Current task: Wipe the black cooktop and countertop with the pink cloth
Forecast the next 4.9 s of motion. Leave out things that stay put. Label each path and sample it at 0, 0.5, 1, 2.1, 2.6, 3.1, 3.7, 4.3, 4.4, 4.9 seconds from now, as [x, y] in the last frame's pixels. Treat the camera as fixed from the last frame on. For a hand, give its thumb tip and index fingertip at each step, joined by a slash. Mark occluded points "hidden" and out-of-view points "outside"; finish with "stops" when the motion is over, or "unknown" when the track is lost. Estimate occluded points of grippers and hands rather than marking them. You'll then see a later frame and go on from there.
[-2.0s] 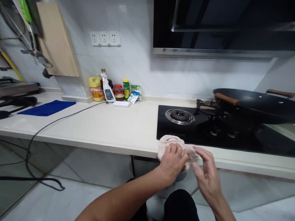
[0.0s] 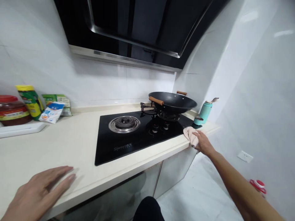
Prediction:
pink cloth: [191, 136] [149, 154] [185, 130] [144, 129] [131, 117] [127, 128] [116, 154] [78, 168] [81, 164] [129, 150]
right hand: [193, 144]/[191, 134] [156, 160]/[149, 151] [178, 127]/[181, 122] [140, 125]/[142, 123] [129, 117]/[130, 114] unknown

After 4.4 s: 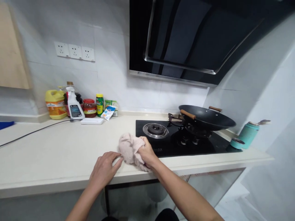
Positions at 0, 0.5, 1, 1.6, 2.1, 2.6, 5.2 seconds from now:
pink cloth: [132, 150] [161, 152] [154, 151] [168, 138] [168, 129] [154, 123] hidden
right hand: [135, 146]/[138, 141] [176, 150]/[169, 139] [141, 152]/[140, 144] [165, 133]/[166, 132] [163, 126]/[163, 125] [148, 120]/[150, 124] unknown

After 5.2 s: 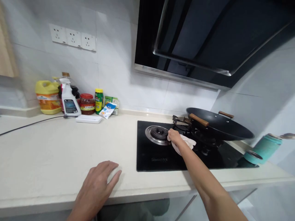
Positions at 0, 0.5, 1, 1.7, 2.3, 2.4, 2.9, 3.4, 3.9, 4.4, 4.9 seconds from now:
pink cloth: hidden hidden [178, 140] [165, 124] [152, 122] [150, 122] [137, 131] [150, 143] [171, 153] [168, 153] [137, 165]

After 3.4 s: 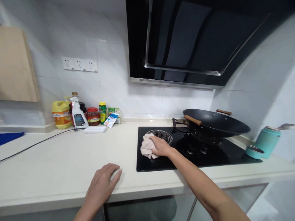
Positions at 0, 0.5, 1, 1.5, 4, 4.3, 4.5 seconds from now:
pink cloth: [149, 146] [170, 154] [167, 154] [136, 165] [147, 128] [128, 132] [124, 140]
right hand: [152, 151]/[149, 139] [169, 157]/[166, 147] [159, 153]/[161, 144] [138, 162]/[139, 154] [143, 127]/[142, 124] [125, 134]/[122, 131] [120, 143]/[118, 139]

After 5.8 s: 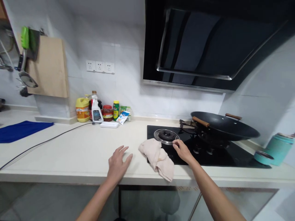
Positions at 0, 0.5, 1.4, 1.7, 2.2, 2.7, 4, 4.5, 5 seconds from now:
pink cloth: [157, 158] [172, 157] [99, 158] [69, 162] [82, 148] [135, 145] [127, 135] [140, 126] [144, 136]
left hand: [129, 154]/[128, 148] [183, 165]/[175, 149] [103, 160]/[99, 154] [82, 163]/[73, 159] [97, 143]/[86, 140] [144, 147]/[140, 139] [131, 135]/[128, 129] [145, 125]/[142, 122] [150, 134]/[147, 131]
right hand: [174, 145]/[173, 145] [191, 155]/[187, 155] [193, 156]/[189, 155] [192, 159]/[189, 158] [189, 163]/[188, 160] [189, 163]/[188, 160] unknown

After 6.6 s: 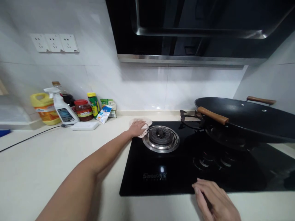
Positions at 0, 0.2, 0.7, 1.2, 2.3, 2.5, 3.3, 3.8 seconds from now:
pink cloth: [141, 127] [139, 137] [155, 177] [170, 183] [158, 130] [157, 126] [140, 184] [183, 156]
left hand: [145, 129]/[147, 124] [144, 139]/[146, 133] [171, 192]/[176, 178] [191, 217]/[186, 160] [128, 153]/[133, 151] [122, 144]/[126, 141] [121, 141]/[124, 140] [126, 146]/[128, 146]
right hand: [197, 192]/[193, 188] [196, 192]/[192, 191] [203, 192]/[195, 185] [186, 173]/[183, 160] unknown

